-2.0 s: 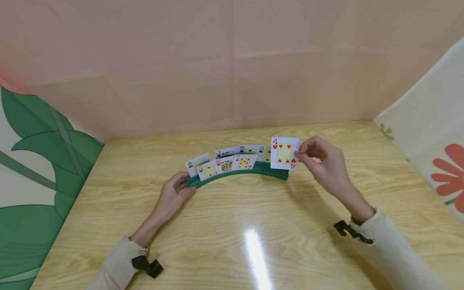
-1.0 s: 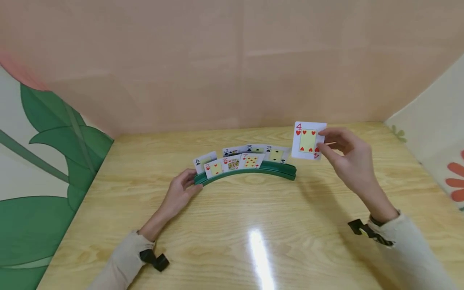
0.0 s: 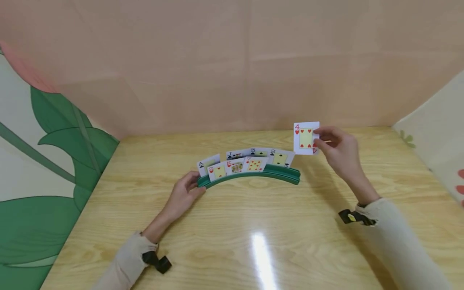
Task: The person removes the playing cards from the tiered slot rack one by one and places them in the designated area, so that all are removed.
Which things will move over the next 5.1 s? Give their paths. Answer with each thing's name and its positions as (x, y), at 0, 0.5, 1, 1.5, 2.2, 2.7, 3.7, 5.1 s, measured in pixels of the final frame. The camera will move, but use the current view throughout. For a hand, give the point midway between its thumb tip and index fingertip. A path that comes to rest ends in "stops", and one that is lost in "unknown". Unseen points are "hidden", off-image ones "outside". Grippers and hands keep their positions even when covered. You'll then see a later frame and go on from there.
four of hearts playing card: (306, 138) (301, 148) (301, 155) (303, 157) stops
right hand: (324, 136) (316, 147) (317, 157) (318, 159) (319, 161) (319, 159) (315, 150) (308, 145)

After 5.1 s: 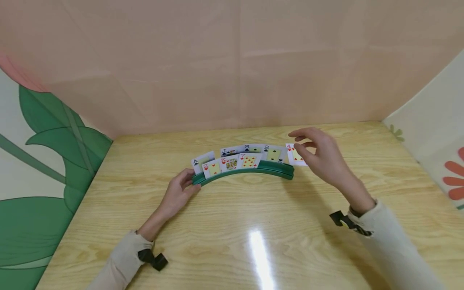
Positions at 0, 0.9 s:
right hand: (301, 141) (277, 147)

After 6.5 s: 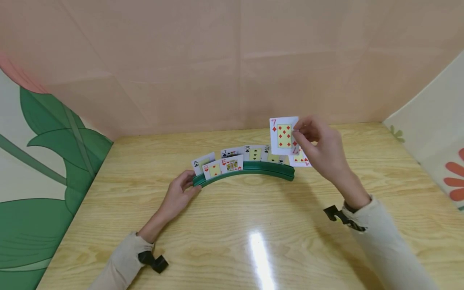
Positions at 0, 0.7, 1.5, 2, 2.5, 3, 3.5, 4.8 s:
seven of diamonds playing card: (284, 136) (295, 131) (304, 128) (307, 130) (313, 132) (318, 136) (319, 141) (318, 154)
right hand: (304, 130) (312, 127) (322, 126) (325, 126) (330, 128) (332, 134) (333, 139) (329, 155)

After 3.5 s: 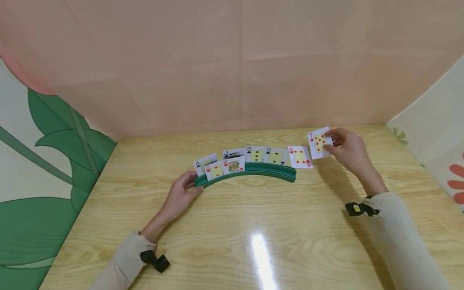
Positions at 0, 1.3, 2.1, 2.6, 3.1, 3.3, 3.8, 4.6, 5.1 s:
seven of diamonds playing card: (320, 143) (320, 156) (321, 156) (320, 157) (320, 157) (320, 157) (318, 157) (318, 157) hidden
right hand: (335, 141) (331, 156) (328, 157) (327, 157) (327, 157) (327, 155) (332, 148) (317, 145) (301, 143)

